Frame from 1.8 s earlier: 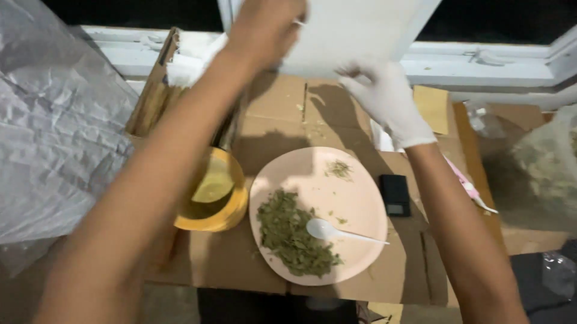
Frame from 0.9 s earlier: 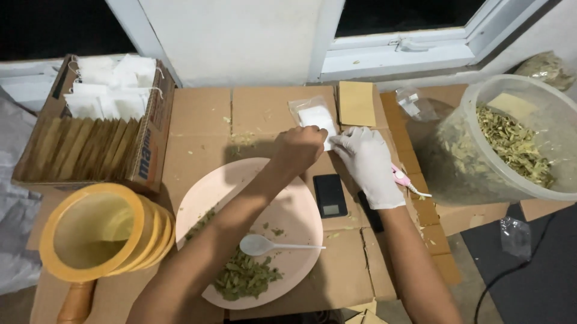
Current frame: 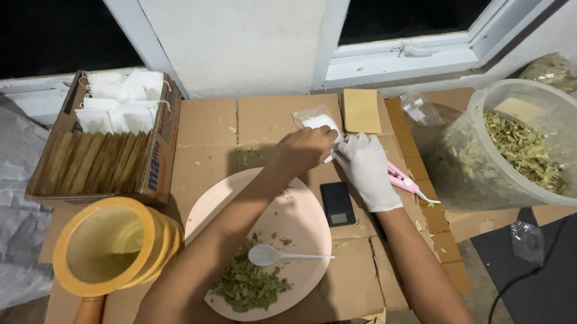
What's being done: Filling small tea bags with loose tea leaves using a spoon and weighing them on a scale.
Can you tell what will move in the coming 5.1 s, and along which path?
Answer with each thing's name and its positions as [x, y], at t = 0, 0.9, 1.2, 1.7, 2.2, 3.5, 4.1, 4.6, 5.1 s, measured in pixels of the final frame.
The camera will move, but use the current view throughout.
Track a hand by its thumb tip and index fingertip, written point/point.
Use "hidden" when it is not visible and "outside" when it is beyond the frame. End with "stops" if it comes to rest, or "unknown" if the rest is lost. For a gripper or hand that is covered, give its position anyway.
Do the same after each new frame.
white drawstring tea bag: hidden hidden hidden [342, 154] [280, 169] [240, 201] [250, 192] stops
left hand: [327, 137]/[324, 145] [330, 153]/[327, 146] [326, 155]/[328, 146] [326, 159]/[331, 143] [269, 177]/[271, 166] [230, 205]/[232, 203] [241, 209]/[244, 209] [239, 208]/[243, 201] [247, 212]/[244, 201]
right hand: [342, 153]/[342, 151] [341, 148]/[343, 150] [335, 155]/[340, 155] [349, 159]/[351, 157] [297, 159]/[298, 155] [245, 211]/[249, 209] [248, 209]/[252, 211] [248, 209]/[249, 205] [262, 206]/[259, 206]

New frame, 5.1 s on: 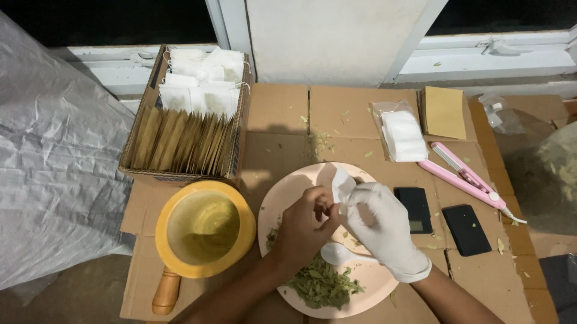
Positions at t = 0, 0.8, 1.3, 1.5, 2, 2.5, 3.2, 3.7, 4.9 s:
white drawstring tea bag: [342, 185] [328, 187] [344, 192] [341, 203] [334, 213] [340, 216] [345, 215] [345, 218] [340, 190]
left hand: [337, 209]/[332, 197] [330, 203]/[327, 200] [328, 216]/[339, 179] [333, 218]/[344, 177] [331, 208]/[337, 176] [353, 232]/[351, 190] [341, 207]/[342, 211] [340, 206]/[345, 208] [333, 201]/[332, 210]
right hand: [351, 204]/[350, 204] [336, 206]/[332, 185] [345, 210]/[340, 199] [334, 222]/[343, 223] [331, 245]/[328, 231] [341, 235]/[329, 220] [346, 240]/[336, 175] [335, 237]/[328, 179] [353, 233]/[330, 180]

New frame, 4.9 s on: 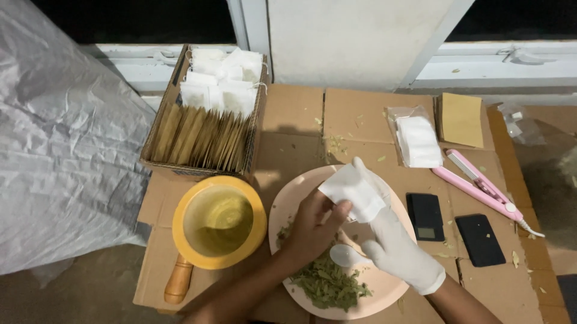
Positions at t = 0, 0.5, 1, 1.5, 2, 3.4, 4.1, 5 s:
white drawstring tea bag: [352, 193] [354, 190] [352, 200] [355, 212] [341, 202] [318, 255] stops
white plastic spoon: [357, 258] [357, 258] [357, 258] [357, 258] [357, 258] [385, 283] [360, 269] [366, 260]
left hand: [346, 203]/[343, 212] [348, 202]/[343, 218] [350, 215]/[348, 189] [361, 222]/[362, 191] [344, 207]/[348, 175] [317, 264]/[323, 233] [317, 264]/[324, 235] [321, 270]/[325, 236]
right hand: [364, 235]/[343, 182] [364, 233]/[347, 176] [363, 230]/[342, 181] [359, 225]/[331, 193] [366, 214]/[360, 195] [433, 298]/[412, 277] [375, 279]/[378, 274] [384, 266]/[385, 259]

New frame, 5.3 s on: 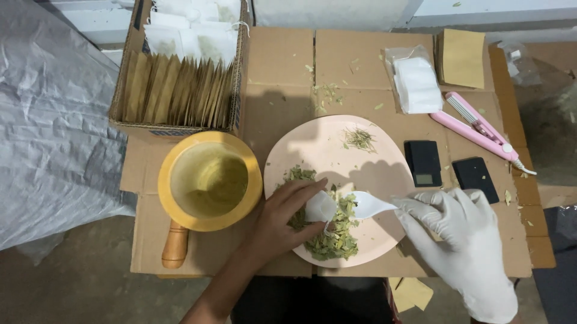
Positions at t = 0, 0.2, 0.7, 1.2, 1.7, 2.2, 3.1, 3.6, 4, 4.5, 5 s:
white plastic spoon: [383, 206] [375, 202] [365, 195] [359, 202] [336, 208] [393, 198] [367, 217] [371, 209] [365, 207] [363, 206] [376, 197]
right hand: [403, 209]/[399, 200] [396, 206]/[386, 193] [386, 199]/[380, 187] [390, 198]/[369, 181] [386, 215]/[388, 225] [451, 198]/[433, 211] [379, 221]/[379, 214] [384, 213]/[385, 207] [378, 212]/[374, 205] [375, 211]/[377, 199] [395, 204]/[393, 194]

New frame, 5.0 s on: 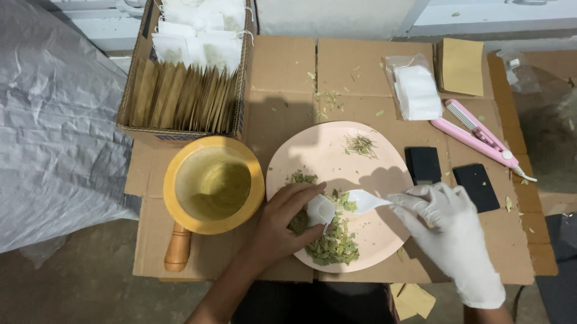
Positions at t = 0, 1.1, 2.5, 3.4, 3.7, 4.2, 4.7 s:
white plastic spoon: [378, 202] [363, 205] [346, 206] [362, 200] [346, 213] [359, 210] [362, 217]
right hand: [396, 209]/[394, 198] [378, 211]/[366, 188] [355, 215]/[399, 229] [375, 204]/[398, 217] [358, 219]/[355, 214] [370, 215]/[374, 214] [373, 222]/[375, 217]

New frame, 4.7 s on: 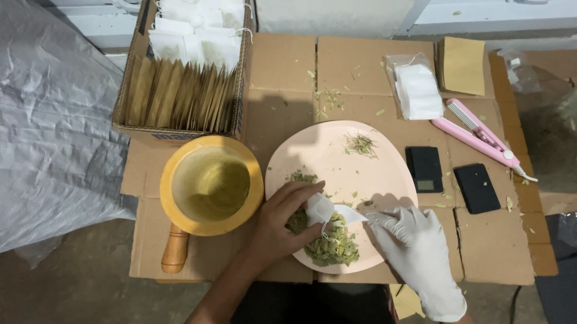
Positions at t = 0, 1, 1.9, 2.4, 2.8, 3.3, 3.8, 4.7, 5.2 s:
white plastic spoon: [362, 218] [359, 219] [386, 206] [369, 209] [367, 207] [350, 207] [332, 207] [392, 221] [364, 223]
right hand: [373, 223]/[375, 217] [369, 226]/[371, 223] [405, 210]/[404, 203] [391, 209]/[383, 199] [390, 209]/[378, 196] [386, 194]/[375, 194] [382, 209]/[389, 221] [407, 221]/[426, 231] [375, 227]/[377, 222]

